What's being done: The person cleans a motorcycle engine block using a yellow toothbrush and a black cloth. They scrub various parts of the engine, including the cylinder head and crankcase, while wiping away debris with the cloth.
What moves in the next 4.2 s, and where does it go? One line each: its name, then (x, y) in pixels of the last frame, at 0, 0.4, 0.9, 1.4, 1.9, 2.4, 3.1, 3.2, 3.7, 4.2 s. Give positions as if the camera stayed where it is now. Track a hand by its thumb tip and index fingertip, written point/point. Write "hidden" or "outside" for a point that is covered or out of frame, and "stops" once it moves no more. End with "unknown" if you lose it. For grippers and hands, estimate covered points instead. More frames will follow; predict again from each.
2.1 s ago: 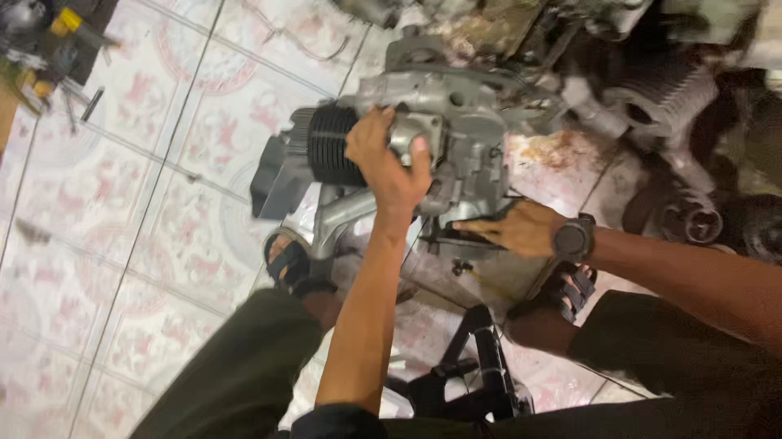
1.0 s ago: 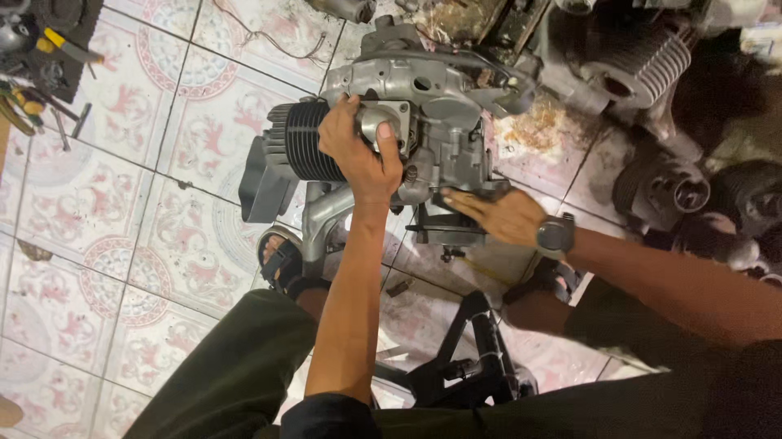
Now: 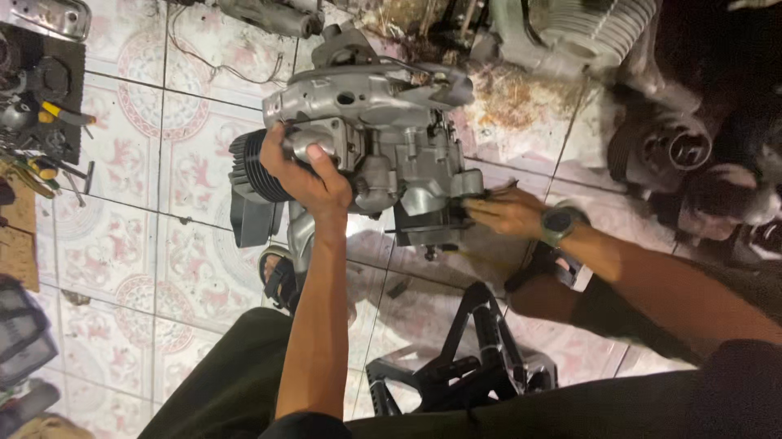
black cloth: (479, 201) (491, 212) (476, 210) stops
right hand: (487, 227)/(474, 214) (496, 225)/(495, 215) (460, 215)/(467, 208) (465, 217)/(472, 216) (455, 212)/(470, 207) (451, 221)/(468, 213) (452, 210)/(465, 208) (451, 208)/(466, 205) (458, 219)/(472, 217) (454, 217)/(469, 216)

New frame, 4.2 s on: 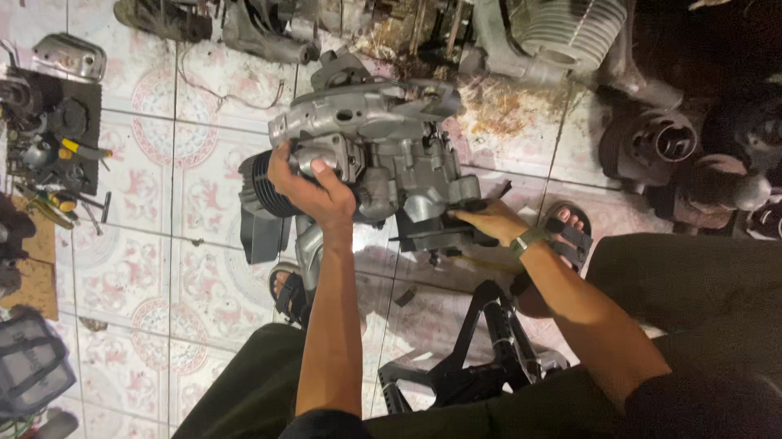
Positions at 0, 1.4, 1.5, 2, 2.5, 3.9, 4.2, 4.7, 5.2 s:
black cloth: (474, 205) (476, 203) (471, 188) (467, 180) (466, 192) (470, 187) (470, 181) (478, 170) (477, 207)
silver engine block with black finned cylinder: (365, 161) (356, 172) (351, 162) (357, 147) (356, 157) (359, 154) (359, 152) (369, 132) (371, 175)
right hand: (452, 217)/(467, 217) (458, 218)/(467, 213) (462, 217)/(465, 208) (455, 236)/(462, 229) (450, 197)/(465, 203) (470, 204)/(467, 184) (469, 202)/(468, 176) (478, 187)/(477, 199) (482, 195)/(480, 212)

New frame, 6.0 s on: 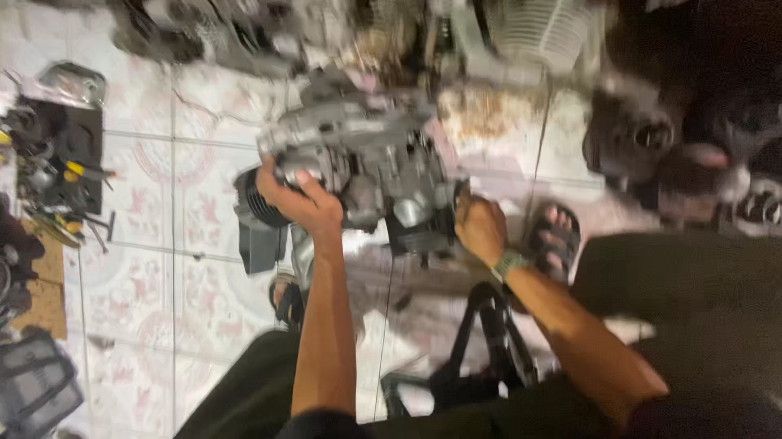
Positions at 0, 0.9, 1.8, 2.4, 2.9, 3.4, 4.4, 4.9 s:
black cloth: (461, 195) (420, 175) (416, 154) (416, 167) (375, 156) (380, 173) (371, 154) (365, 161)
right hand: (458, 196)/(460, 194) (412, 191)/(411, 184) (404, 178)/(405, 157) (405, 165)/(399, 158) (373, 177)/(365, 163) (375, 187)/(364, 173) (368, 178)/(357, 158) (365, 175)/(347, 157)

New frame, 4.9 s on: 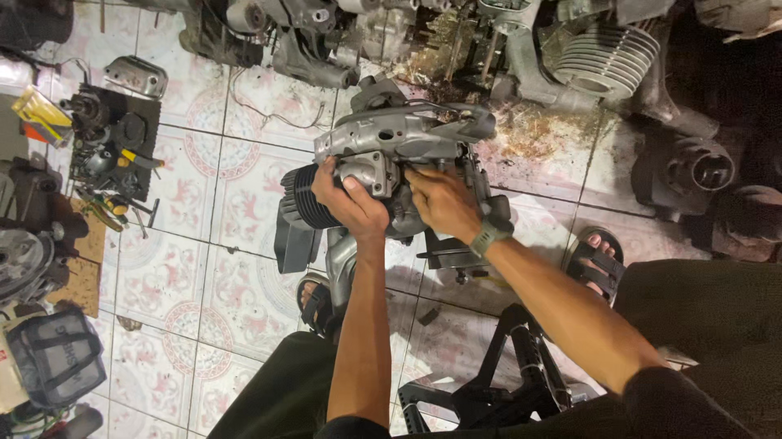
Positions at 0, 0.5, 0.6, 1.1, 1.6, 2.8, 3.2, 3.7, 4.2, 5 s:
black cloth: (415, 174) (432, 159) (433, 149) (381, 129) (380, 126) (372, 142) (452, 171) (471, 149) (426, 128) (459, 184)
left hand: (343, 178)/(329, 158) (339, 181)/(329, 158) (321, 184)/(325, 156) (338, 119)/(345, 120) (342, 100)/(337, 103) (344, 104)/(351, 116) (300, 119)/(315, 116) (325, 129)/(329, 116) (362, 129)/(374, 113) (348, 120)/(360, 105)
right hand: (415, 188)/(398, 168) (434, 169)/(424, 143) (428, 161)/(421, 132) (385, 144)/(370, 127) (390, 157)/(375, 140) (375, 164)/(366, 140) (457, 170)/(430, 161) (454, 165)/(452, 140) (419, 151)/(418, 124) (468, 193)/(456, 180)

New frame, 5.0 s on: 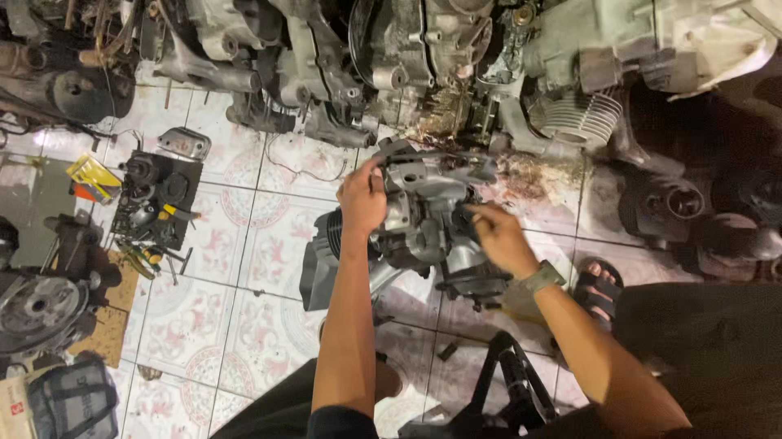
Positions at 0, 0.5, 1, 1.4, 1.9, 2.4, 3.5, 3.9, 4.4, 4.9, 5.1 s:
black cloth: (464, 217) (543, 225) (513, 277) (522, 311) (494, 315) (498, 336) (390, 336) (378, 336) (412, 329) (401, 323) (392, 329)
yellow toothbrush: (529, 315) (529, 315) (529, 315) (529, 315) (529, 315) (529, 315) (450, 324) (429, 315) (439, 319) (421, 313) (414, 297)
left hand: (371, 170)/(380, 159) (328, 274)/(329, 271) (472, 303)/(484, 305) (508, 296)/(515, 292) (477, 299)/(489, 301) (471, 303)/(489, 310) (367, 336)/(380, 328) (353, 330)/(367, 321) (392, 318)/(400, 316) (381, 316)/(390, 311) (370, 325)/(381, 319)
right hand: (473, 224)/(462, 214) (562, 202)/(555, 198) (523, 260)/(519, 253) (535, 302)/(527, 291) (498, 331)/(486, 319) (497, 357)/(488, 346) (468, 338)/(467, 328) (448, 335)/(445, 324) (460, 338)/(456, 327) (443, 331)/(440, 321) (433, 309)/(432, 300)

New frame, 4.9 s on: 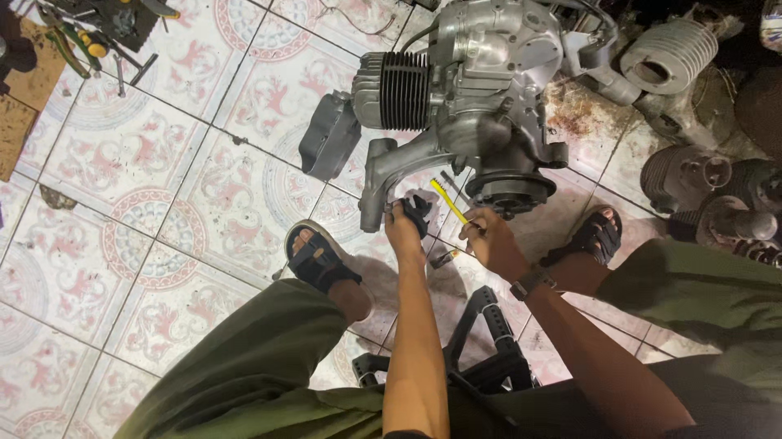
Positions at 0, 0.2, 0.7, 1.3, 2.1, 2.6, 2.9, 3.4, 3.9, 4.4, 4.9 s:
black cloth: (415, 213) (404, 217) (380, 218) (375, 219) (358, 230) (380, 216) (404, 209) (422, 210) (438, 192) (439, 195) (436, 207)
yellow toothbrush: (451, 202) (449, 185) (406, 173) (427, 155) (392, 189) (449, 215) (486, 231) (579, 160) (530, 150) (514, 157) (503, 160)
left hand: (400, 197)/(403, 200) (386, 203)/(391, 205) (356, 214)/(371, 215) (350, 222)/(362, 216) (327, 237)/(341, 230) (351, 211)/(367, 208) (386, 198)/(383, 200) (407, 190)/(413, 188) (426, 173)/(432, 180) (431, 181)/(433, 182) (428, 187)/(429, 189)
right hand: (467, 228)/(464, 219) (463, 204)/(462, 195) (428, 194)/(424, 189) (432, 187)/(429, 185) (418, 214)/(417, 213) (471, 231)/(470, 221) (513, 252)/(512, 243) (613, 172)/(609, 167) (564, 138)/(574, 154) (548, 165)/(551, 169) (513, 183)/(512, 182)

